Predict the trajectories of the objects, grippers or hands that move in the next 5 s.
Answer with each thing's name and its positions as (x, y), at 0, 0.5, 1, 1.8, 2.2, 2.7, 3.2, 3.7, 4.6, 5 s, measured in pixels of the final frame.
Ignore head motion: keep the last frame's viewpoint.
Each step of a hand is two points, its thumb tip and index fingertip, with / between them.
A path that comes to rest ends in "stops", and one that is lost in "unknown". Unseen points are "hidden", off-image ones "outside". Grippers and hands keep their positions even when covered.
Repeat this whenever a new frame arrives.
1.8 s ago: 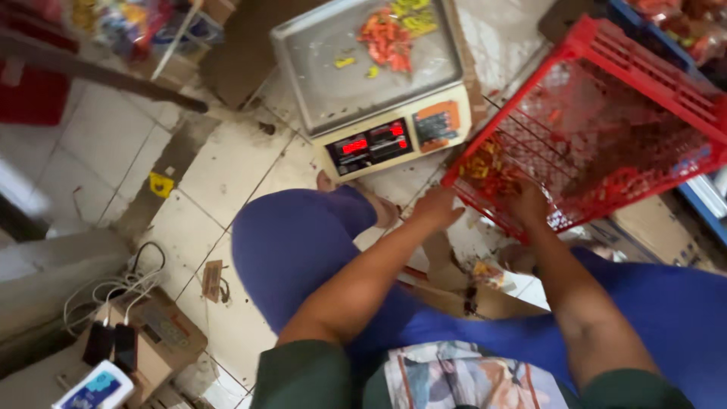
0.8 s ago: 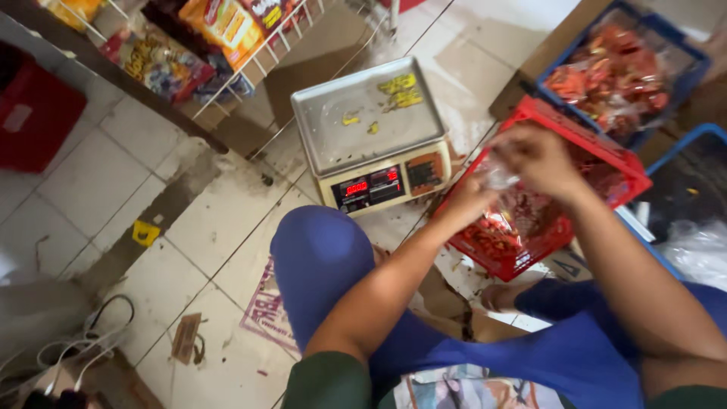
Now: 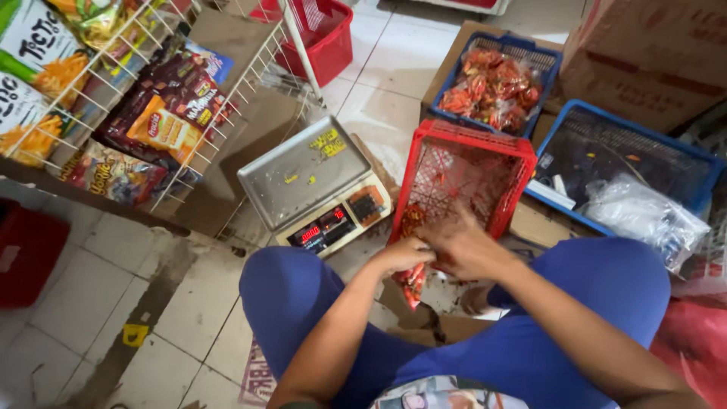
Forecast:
clear bag of red chilies: (413, 278) (426, 271) (461, 216) (443, 244) (440, 242) (444, 234) (446, 238) (463, 243) (444, 251) (445, 245)
left hand: (433, 256)/(431, 264) (442, 258)/(435, 262) (437, 236)/(439, 234) (434, 239)/(438, 232) (434, 237)/(431, 225) (443, 230)/(438, 224) (439, 228)/(437, 223) (451, 236)/(453, 222) (434, 230)/(434, 229) (447, 233)/(444, 230)
right hand: (441, 263)/(427, 235) (465, 237)/(464, 243) (447, 253)/(438, 243) (448, 247)/(447, 242) (447, 244)/(445, 235) (451, 235)/(451, 228) (458, 245)/(451, 229) (465, 234)/(466, 222) (450, 241)/(448, 234) (446, 237)/(447, 228)

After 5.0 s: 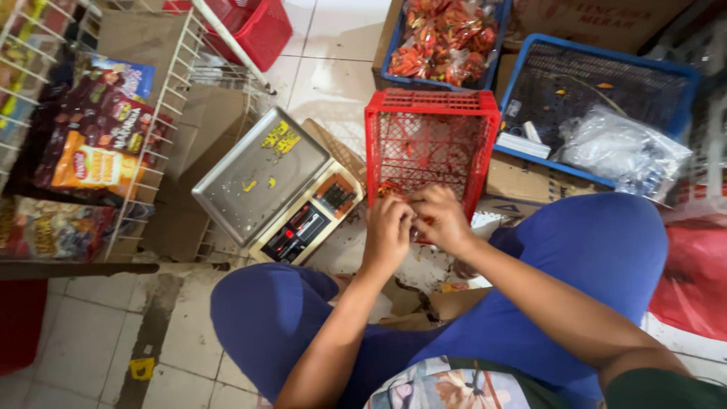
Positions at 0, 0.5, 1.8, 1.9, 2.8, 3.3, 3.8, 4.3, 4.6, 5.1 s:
clear bag of red chilies: (415, 227) (425, 244) hidden hidden hidden hidden hidden hidden hidden hidden
clear plastic bag: hidden hidden hidden hidden (521, 129) (454, 171) (419, 197) (421, 197) (424, 194) (420, 191)
left hand: (412, 218)/(409, 215) (425, 220)/(427, 217) (404, 223)/(404, 216) (404, 224)/(404, 217) (413, 221)/(412, 215) (418, 205)/(390, 176) (402, 199)/(400, 195) (389, 195)/(390, 203) stops
right hand: (414, 220)/(412, 211) (427, 207)/(424, 208) (542, 102)/(541, 93) (556, 126)/(554, 119) (541, 128)/(543, 125) (474, 162)/(473, 168) (454, 175)/(443, 169) (448, 169)/(446, 169) (445, 152)/(442, 151) (455, 154)/(450, 143)

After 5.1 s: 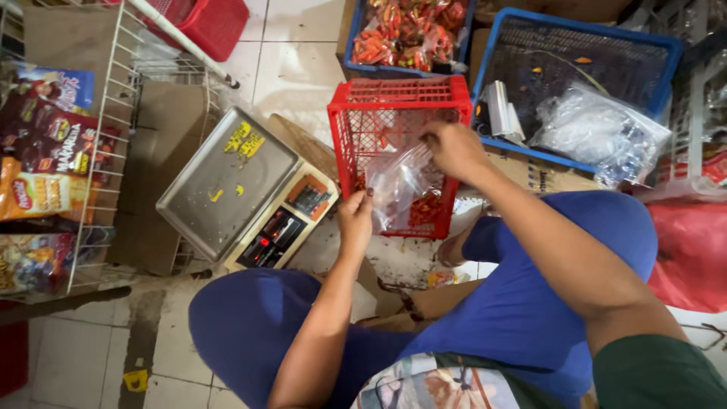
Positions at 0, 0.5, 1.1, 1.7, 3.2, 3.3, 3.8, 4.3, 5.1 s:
clear plastic bag: (398, 184) (401, 202) (408, 162) (379, 204) (394, 212) (390, 203) (399, 159) (396, 158) (392, 210)
left hand: (370, 192)/(373, 197) (406, 213)/(380, 184) (358, 191)/(359, 181) (334, 188)/(335, 188) (370, 189)/(368, 189) (361, 190)/(358, 189) (335, 182)/(339, 185) (338, 187)/(337, 184) (371, 191)/(374, 191)
right hand: (430, 144)/(425, 133) (410, 188)/(401, 186) (464, 127)/(464, 127) (464, 187)/(460, 184) (387, 208)/(382, 199) (403, 199)/(400, 195) (450, 119)/(445, 116) (450, 120)/(444, 121) (373, 202)/(373, 193)

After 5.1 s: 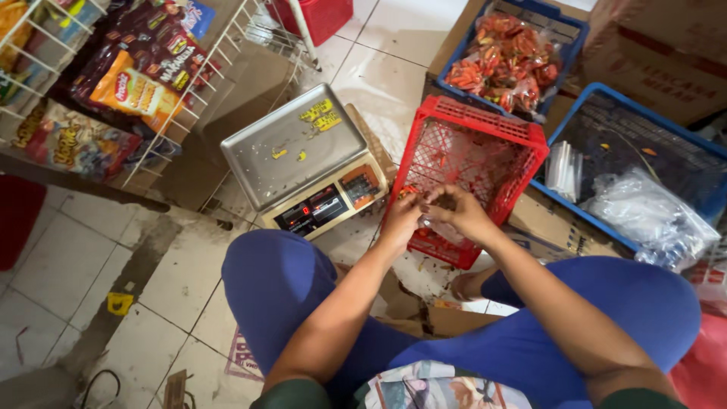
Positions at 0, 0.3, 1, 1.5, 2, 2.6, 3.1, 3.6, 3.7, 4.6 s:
clear plastic bag: (441, 225) (441, 230) (435, 222) (453, 176) (452, 175) (445, 181) (433, 227) (443, 211) (436, 219) (403, 194)
left hand: (426, 202)/(428, 203) (427, 203)/(428, 203) (392, 186)/(394, 190) (379, 174)/(380, 185) (385, 178)/(384, 185) (386, 179)/(382, 185) (427, 203)/(431, 207) (438, 220)/(435, 205) (425, 213)/(421, 202) (398, 187)/(394, 185)
right hand: (429, 210)/(431, 203) (436, 213)/(435, 205) (464, 222)/(459, 218) (510, 158)/(506, 155) (519, 151)/(514, 160) (504, 166)/(502, 161) (425, 217)/(429, 215) (454, 205)/(453, 198) (452, 207)/(449, 202) (430, 210)/(430, 201)

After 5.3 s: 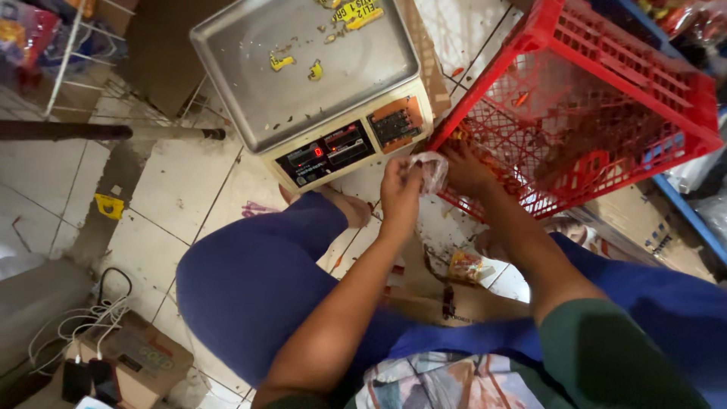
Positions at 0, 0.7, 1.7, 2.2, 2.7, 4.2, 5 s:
clear plastic bag: (428, 172) (432, 172) (434, 188) (456, 189) (502, 192) (502, 153) (499, 192)
handful of red and yellow chilies: hidden hidden hidden (495, 171) (550, 212) (536, 176) (521, 188)
left hand: (419, 167)/(415, 163) (420, 167)/(419, 165) (425, 183)/(422, 179) (450, 179)/(447, 173) (493, 168)/(496, 166) (526, 198)/(535, 186) (511, 202)/(526, 191)
right hand: (443, 181)/(432, 162) (459, 180)/(453, 161) (486, 191)/(482, 180) (493, 186)/(487, 169) (538, 213)/(533, 188) (538, 152)/(521, 156) (534, 165)/(520, 163)

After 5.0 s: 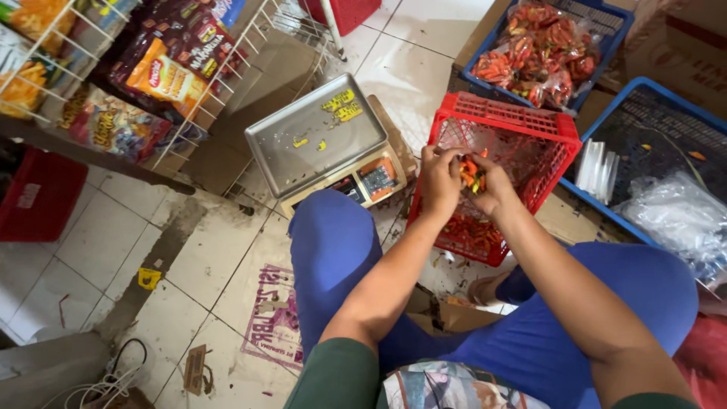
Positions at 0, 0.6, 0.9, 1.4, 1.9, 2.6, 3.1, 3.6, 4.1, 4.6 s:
clear plastic bag: (445, 157) (444, 172) (447, 177) (448, 181) (452, 190) (467, 198) (464, 199) (463, 195) (457, 193) (414, 219)
handful of red and yellow chilies: (471, 174) (460, 167) (459, 166) (455, 177) (458, 174) (467, 179) (467, 187) hidden hidden hidden
left hand: (455, 162)/(461, 152) (446, 166)/(447, 160) (448, 166)/(450, 160) (441, 164)/(443, 163) (448, 167)/(449, 161) (456, 173)/(459, 171) (457, 178)/(461, 173) (453, 176)/(454, 169) (451, 185)/(451, 186) (413, 204)/(412, 203)
right hand: (475, 155)/(466, 156) (463, 169)/(454, 156) (462, 173)/(453, 157) (452, 180)/(444, 168) (457, 179)/(449, 167) (464, 183)/(458, 168) (464, 187)/(463, 179) (462, 183)/(464, 180) (462, 180)/(454, 175) (458, 217)/(461, 207)

